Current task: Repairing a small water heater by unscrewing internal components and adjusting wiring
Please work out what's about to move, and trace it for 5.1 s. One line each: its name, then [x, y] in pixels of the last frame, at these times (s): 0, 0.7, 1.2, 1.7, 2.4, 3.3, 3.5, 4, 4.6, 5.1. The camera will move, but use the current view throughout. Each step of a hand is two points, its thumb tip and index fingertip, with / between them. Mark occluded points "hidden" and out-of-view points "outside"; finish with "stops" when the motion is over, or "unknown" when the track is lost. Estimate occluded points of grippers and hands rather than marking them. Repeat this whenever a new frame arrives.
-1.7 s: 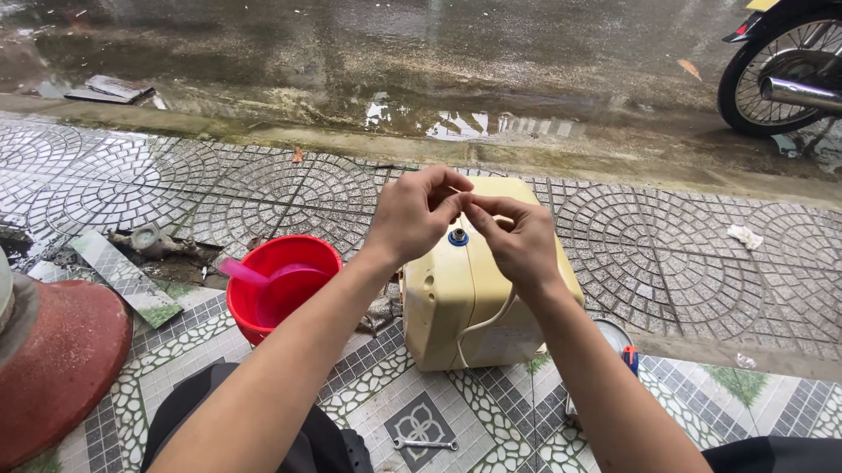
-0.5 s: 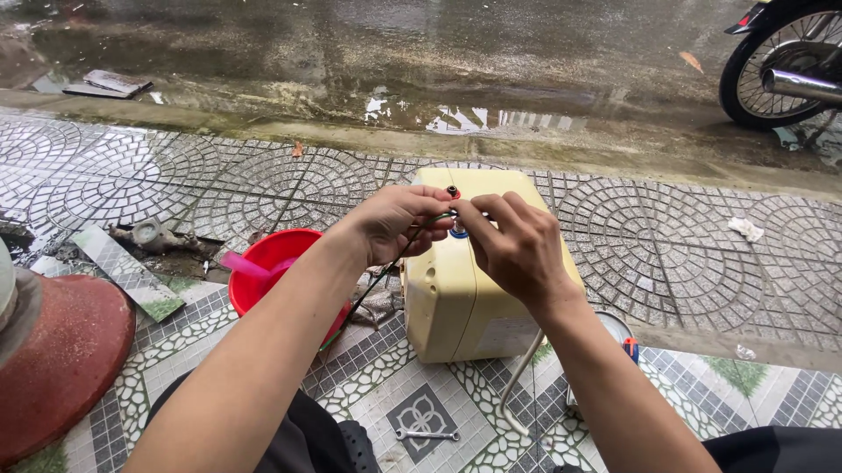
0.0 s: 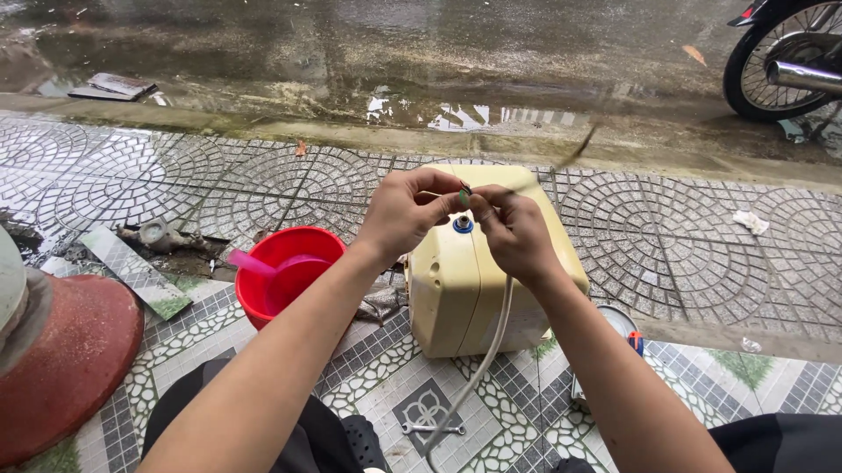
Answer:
white power cable with exposed wire ends: [497, 342] [396, 319] [309, 369] [303, 382] [360, 360] [404, 358] [404, 365] [407, 323] [411, 276] [381, 299]
left hand: [469, 199]/[467, 187] [370, 211]/[378, 190] [347, 261]/[363, 247] [364, 270]/[365, 274] [371, 273]/[374, 281] [406, 279]/[413, 274] [412, 279]/[418, 269] [409, 276]/[423, 273] [410, 269]/[416, 274] [411, 263]/[413, 268]
right hand: [473, 191]/[462, 207] [478, 229]/[491, 201] [535, 299]/[568, 244] [519, 301]/[558, 250] [554, 274]/[559, 276] [549, 263]/[560, 285] [549, 263]/[558, 283] [553, 267]/[557, 281] [554, 266]/[557, 278] [553, 260]/[561, 277]

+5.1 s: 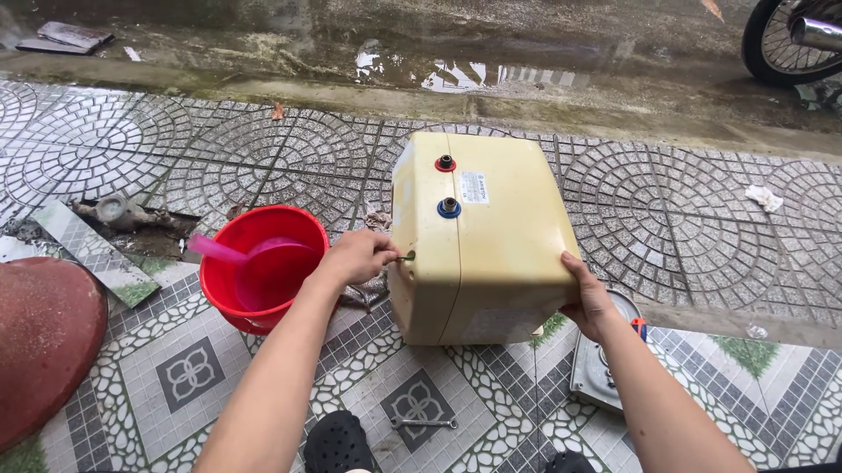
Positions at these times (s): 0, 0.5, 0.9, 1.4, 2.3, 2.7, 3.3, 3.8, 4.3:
white power cable with exposed wire ends: [362, 294] [367, 353] [330, 339] [277, 280] [275, 290] [296, 286] [290, 294] stops

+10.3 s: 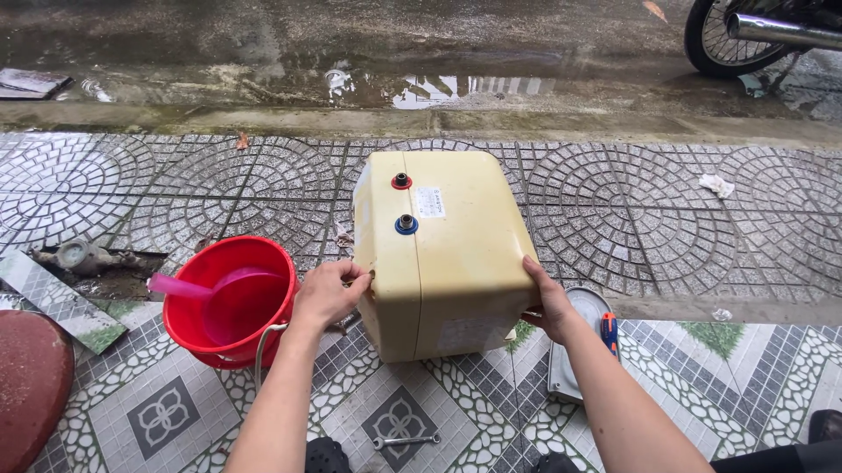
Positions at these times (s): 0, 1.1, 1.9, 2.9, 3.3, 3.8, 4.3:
white power cable with exposed wire ends: [263, 338] [267, 340] [272, 340] [271, 341] [281, 345] [275, 345] [277, 335]

